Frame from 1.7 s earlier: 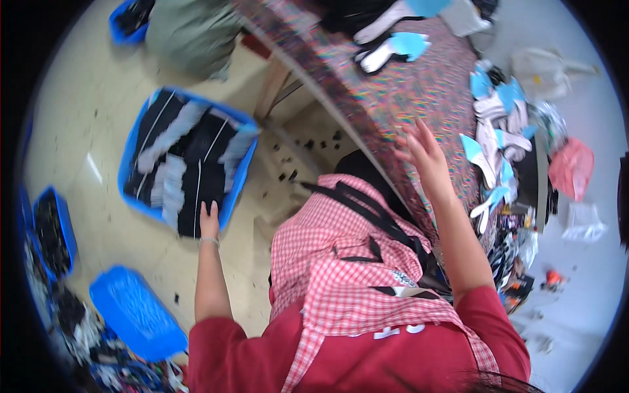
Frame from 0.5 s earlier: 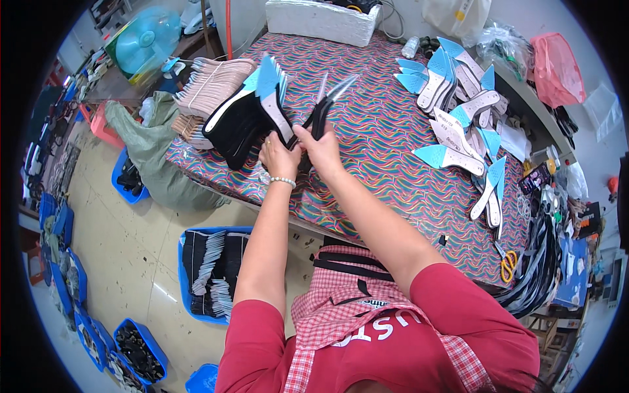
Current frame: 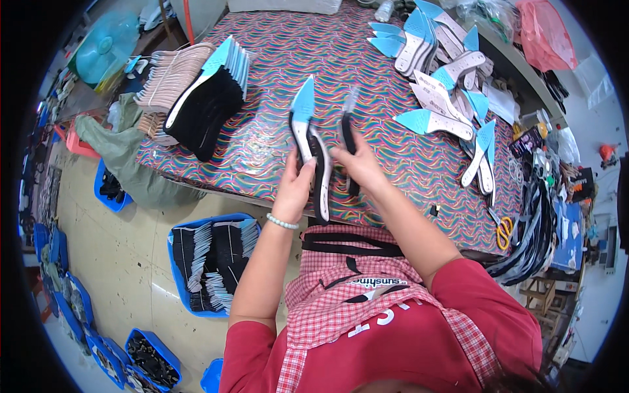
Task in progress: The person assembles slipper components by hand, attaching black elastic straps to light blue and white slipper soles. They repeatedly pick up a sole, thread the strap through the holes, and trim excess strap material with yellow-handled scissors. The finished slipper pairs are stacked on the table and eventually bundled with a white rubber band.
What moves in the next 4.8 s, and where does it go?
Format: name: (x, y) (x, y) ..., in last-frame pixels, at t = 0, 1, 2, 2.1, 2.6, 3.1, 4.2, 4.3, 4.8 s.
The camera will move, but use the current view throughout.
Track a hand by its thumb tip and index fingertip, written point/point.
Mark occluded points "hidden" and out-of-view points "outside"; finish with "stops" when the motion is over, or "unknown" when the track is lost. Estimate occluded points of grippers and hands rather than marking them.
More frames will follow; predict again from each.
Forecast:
large stack of black insoles with blue tips: (207, 106) (207, 106) (253, 129) (254, 129) (302, 153) (369, 180) (377, 183) stops
small bunch of black insoles with blue tips: (349, 133) (397, 190) (302, 138) (305, 137) hidden hidden hidden hidden hidden
small bunch of black insoles with blue tips: (308, 140) (384, 188) (285, 138) (288, 137) hidden hidden hidden hidden hidden
left hand: (311, 163)/(308, 151) (297, 166)/(288, 141) (221, 121)/(205, 122) (222, 120)/(202, 122) (282, 141)/(261, 138) (322, 197)/(315, 169) (210, 53)/(175, 53) (213, 51)/(184, 58) (215, 48)/(188, 50)
right hand: (332, 149)/(343, 131) (376, 195)/(373, 197) (277, 149)/(290, 131) (280, 150)/(288, 133) (319, 151)/(318, 151) (377, 198)/(378, 183) (420, 222)/(430, 199) stops

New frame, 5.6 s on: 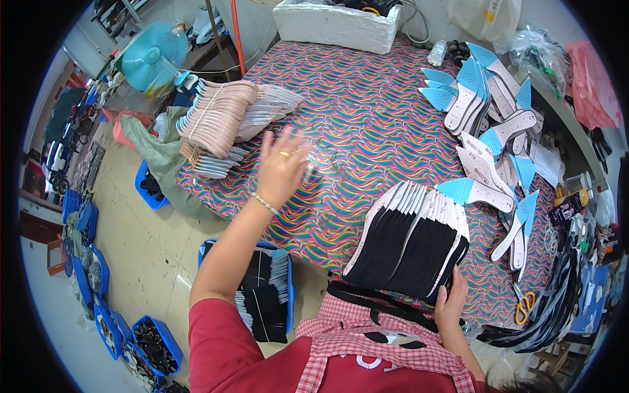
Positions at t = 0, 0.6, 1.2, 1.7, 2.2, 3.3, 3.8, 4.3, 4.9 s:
white rubber band: hidden hidden hidden hidden (546, 254) (463, 285) (403, 302) (401, 283) (393, 282)
left hand: (302, 162)/(303, 141) (238, 132)/(210, 111) (238, 133)/(228, 114) (234, 103)/(237, 94) (237, 96)/(227, 81) (462, 317)/(467, 280) (367, 272)/(363, 258) (360, 265)/(359, 245) (340, 251)/(354, 229)
right hand: (443, 288)/(457, 268) (442, 284)/(456, 266) (441, 286)/(455, 266) (438, 286)/(456, 267) (540, 258)/(543, 254) (477, 283)/(478, 274) (450, 316)/(451, 307) (453, 276)/(463, 254) (443, 282)/(458, 245)

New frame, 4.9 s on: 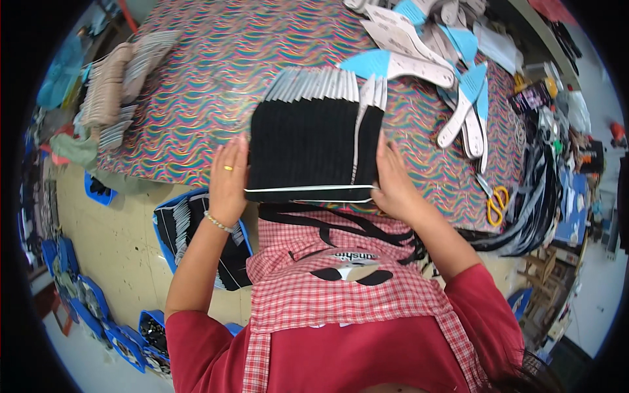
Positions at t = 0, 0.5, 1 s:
white rubber band: (310, 188) (311, 180) (308, 113)
left hand: (244, 166)/(246, 136) (236, 160)/(241, 128) (246, 125)/(255, 112)
right hand: (380, 181)/(384, 131) (370, 153)/(376, 111) (382, 122)/(362, 101)

